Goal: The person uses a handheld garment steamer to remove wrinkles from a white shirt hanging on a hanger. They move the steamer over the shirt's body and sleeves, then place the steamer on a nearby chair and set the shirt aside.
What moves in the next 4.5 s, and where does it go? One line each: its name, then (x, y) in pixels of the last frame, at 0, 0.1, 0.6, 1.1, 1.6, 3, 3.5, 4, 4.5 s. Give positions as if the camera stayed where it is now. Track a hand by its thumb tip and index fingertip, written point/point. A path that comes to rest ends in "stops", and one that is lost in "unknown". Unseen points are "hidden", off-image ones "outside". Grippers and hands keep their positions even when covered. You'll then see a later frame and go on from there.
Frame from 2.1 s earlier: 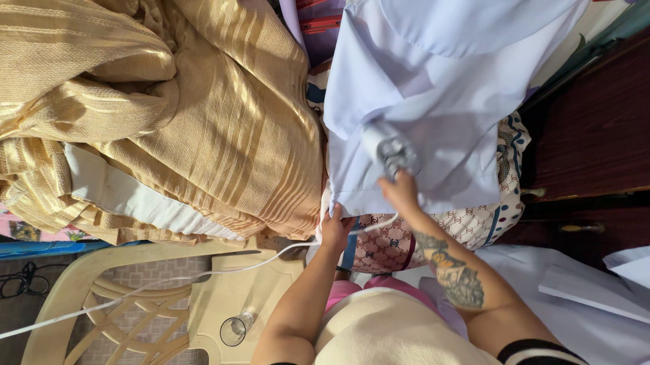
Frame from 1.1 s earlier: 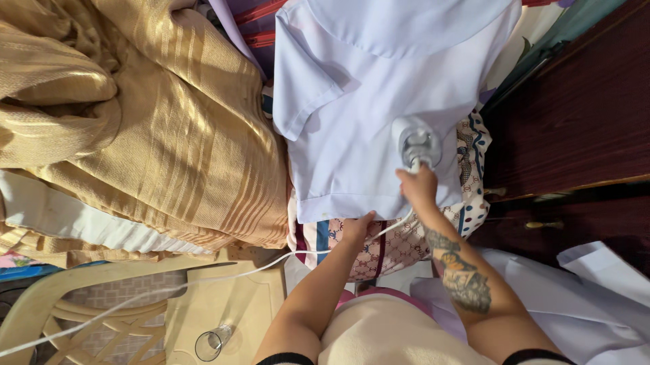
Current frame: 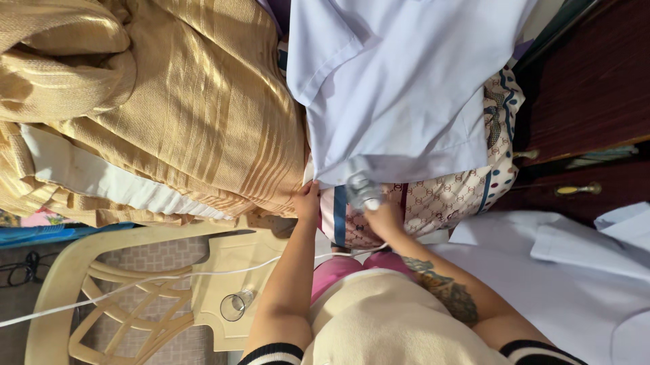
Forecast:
white handheld garment steamer: (363, 187) (390, 182) (355, 188) (455, 172) (505, 167) (419, 155) (366, 118) (373, 82) (367, 82)
white collared short-sleeved shirt: (404, 69) (402, 70) (397, 73) (404, 69) (403, 64) (396, 62) (398, 59) (401, 59) (415, 62)
left hand: (317, 182)/(318, 181) (314, 181)/(317, 182) (315, 180)/(319, 184) (356, 175)/(359, 181) (353, 174)/(355, 179) (362, 183)/(359, 184) (352, 191)/(352, 198) stops
right hand: (365, 209)/(370, 202) (384, 209)/(390, 202) (359, 215)/(364, 210) (438, 200)/(442, 198) (479, 193)/(483, 193) (407, 185)/(415, 173) (359, 155)/(363, 151) (355, 119)/(365, 112) (345, 114)/(354, 113)

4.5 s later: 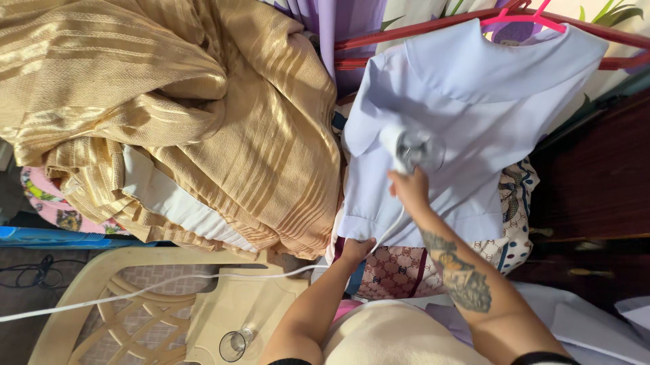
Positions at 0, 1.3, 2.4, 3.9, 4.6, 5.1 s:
white handheld garment steamer: (413, 148) (423, 112) (438, 194) (508, 149) (536, 105) (597, 76)
white collared short-sleeved shirt: (452, 134) (450, 126) (437, 129) (419, 127) (440, 116) (461, 114)
left hand: (376, 239)/(373, 246) (346, 228)/(346, 231) (384, 221)/(390, 219) (404, 239)/(399, 246) (395, 89)/(387, 74) (402, 8)/(397, 4)
right hand: (389, 173)/(396, 172) (404, 147)/(410, 143) (424, 220)/(431, 213) (476, 179)/(482, 175) (485, 123)/(482, 131) (535, 96)/(541, 98)

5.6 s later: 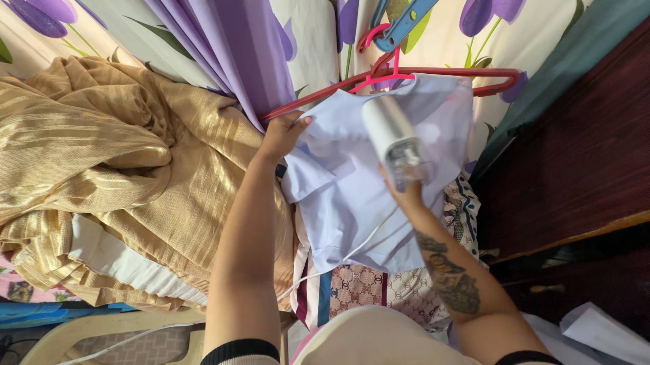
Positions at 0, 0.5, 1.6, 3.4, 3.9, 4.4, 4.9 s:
white handheld garment steamer: (394, 144) (411, 148) (303, 195) (348, 234) (350, 248) (435, 253) (484, 316)
white collared short-sleeved shirt: (371, 174) (369, 169) (357, 175) (369, 168) (363, 174) (389, 176) (400, 225)
left hand: (311, 118)/(310, 121) (286, 137)/(281, 127) (210, 209)/(219, 204) (354, 264)/(355, 259) (354, 267)/(349, 259) (429, 273)/(433, 267) (466, 335)/(476, 325)
right hand: (382, 165)/(387, 164) (393, 172)/(401, 167) (296, 221)/(305, 221) (426, 191)/(423, 196) (455, 142)/(453, 138) (581, 218)/(579, 213) (619, 327)/(592, 300)

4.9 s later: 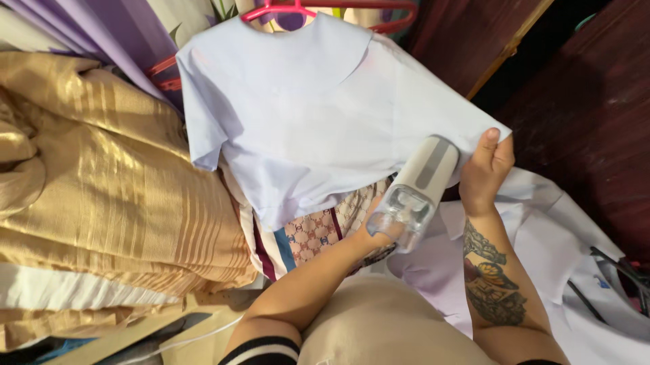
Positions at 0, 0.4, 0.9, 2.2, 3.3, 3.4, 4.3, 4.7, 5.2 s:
white handheld garment steamer: (416, 191) (421, 165) (398, 159) (332, 238) (408, 186) (402, 176) (320, 222) (339, 212) (346, 203)
white collared short-sleeved shirt: (310, 120) (325, 128) (324, 125) (302, 121) (332, 121) (330, 122) (330, 120) (335, 119) (317, 121)
left hand: (407, 212)/(413, 200) (420, 198)/(420, 187) (397, 184)/(389, 172) (337, 256)/(334, 255) (409, 206)/(411, 208) (406, 196)/(408, 200) (328, 237)/(326, 233) (347, 222)/(338, 228) (352, 223)/(349, 217)
right hand: (493, 132)/(476, 126) (490, 142)/(476, 144) (491, 142)/(473, 138) (373, 163)/(377, 164) (426, 208)/(419, 206) (424, 206)/(418, 207) (438, 187)/(432, 187) (433, 191)/(429, 193) (356, 238)/(349, 228)

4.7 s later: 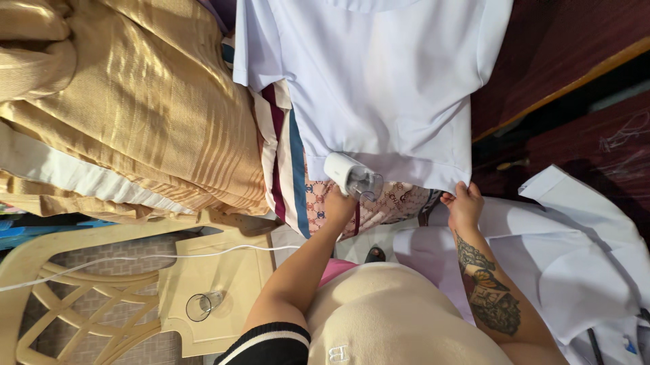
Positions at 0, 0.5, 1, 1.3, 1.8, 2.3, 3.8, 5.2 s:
white handheld garment steamer: (352, 175) (363, 168) (346, 170) (333, 121) (329, 113) (353, 105) (368, 113) (314, 94)
white collared short-sleeved shirt: (378, 71) (357, 68) (359, 66) (364, 66) (357, 62) (352, 63) (347, 71) (351, 71)
left hand: (357, 188)/(347, 191) (362, 191)/(361, 184) (307, 169)/(291, 163) (308, 184)/(303, 187) (296, 177)/(293, 177) (293, 174)/(290, 176) (359, 176)/(359, 184) (286, 187)/(289, 190)
right hand: (460, 182)/(455, 182) (363, 206)/(358, 194) (335, 196)/(338, 193) (319, 150)/(324, 146) (321, 141)/(327, 144) (338, 129)/(343, 135) (358, 142)/(365, 132) (308, 127)/(313, 123)

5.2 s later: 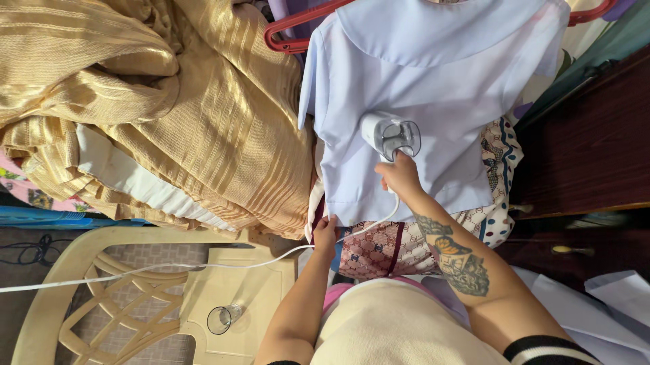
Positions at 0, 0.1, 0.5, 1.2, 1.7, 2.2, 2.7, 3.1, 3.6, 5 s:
white handheld garment steamer: (391, 136) (380, 142) (365, 155) (475, 143) (474, 206) (480, 219) (438, 242) (404, 261) (300, 323) (234, 330)
white collared short-sleeved shirt: (418, 109) (417, 109) (419, 113) (413, 109) (410, 111) (414, 109) (388, 126) stops
left hand: (334, 215)/(336, 218) (336, 216)/(337, 218) (336, 214)/(334, 218) (413, 211)/(412, 217) (408, 215)/(407, 221) (393, 215)/(394, 220) (388, 258)/(387, 252) (373, 293)/(371, 285) (289, 344)/(289, 338) (256, 358)/(257, 354)
right hand: (378, 168)/(382, 163) (371, 175)/(375, 169) (362, 186)/(364, 179) (454, 171)/(457, 172) (454, 227)/(459, 231) (456, 239)/(460, 236) (421, 265)/(423, 268) (398, 286)/(401, 276) (318, 336)/(319, 317) (268, 330)/(267, 315)

